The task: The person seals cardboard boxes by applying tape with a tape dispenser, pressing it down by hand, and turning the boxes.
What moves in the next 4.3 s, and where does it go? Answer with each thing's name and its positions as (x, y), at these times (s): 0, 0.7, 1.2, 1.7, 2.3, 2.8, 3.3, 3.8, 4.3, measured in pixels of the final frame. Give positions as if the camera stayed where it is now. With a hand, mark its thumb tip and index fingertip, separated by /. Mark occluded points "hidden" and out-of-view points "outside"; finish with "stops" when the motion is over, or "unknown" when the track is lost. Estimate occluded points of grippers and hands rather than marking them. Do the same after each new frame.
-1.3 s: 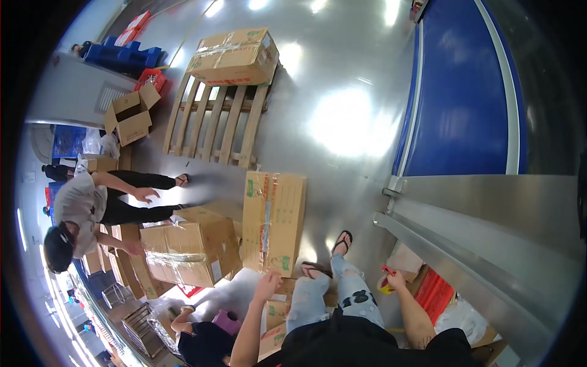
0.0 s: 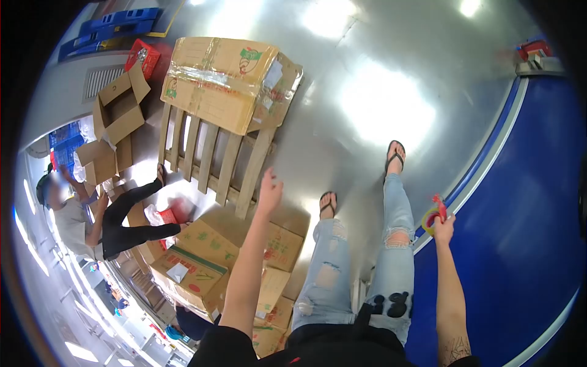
red tape dispenser: (435, 214) (380, 142) (263, 188) (260, 210) (248, 115) (201, 134) (149, 137) (277, 151) (286, 140)
taped cardboard box with green logos: (229, 83) (229, 83) (229, 83) (229, 83) (225, 73) (226, 67) (215, 76) (232, 91) (224, 114)
left hand: (278, 181)/(269, 168) (252, 169)/(266, 165) (269, 184)/(284, 178) (257, 206)/(265, 199) (241, 116)/(249, 114) (198, 132)/(205, 128) (146, 134)/(154, 132) (271, 148)/(278, 141) (281, 143)/(279, 132)
right hand: (438, 217)/(452, 213) (383, 146)/(397, 130) (280, 201)/(265, 175) (219, 75)/(219, 67) (166, 72)/(171, 66) (183, 31)/(196, 21) (232, 17)/(257, 20) (237, 97)/(247, 100) (219, 148)/(218, 157)

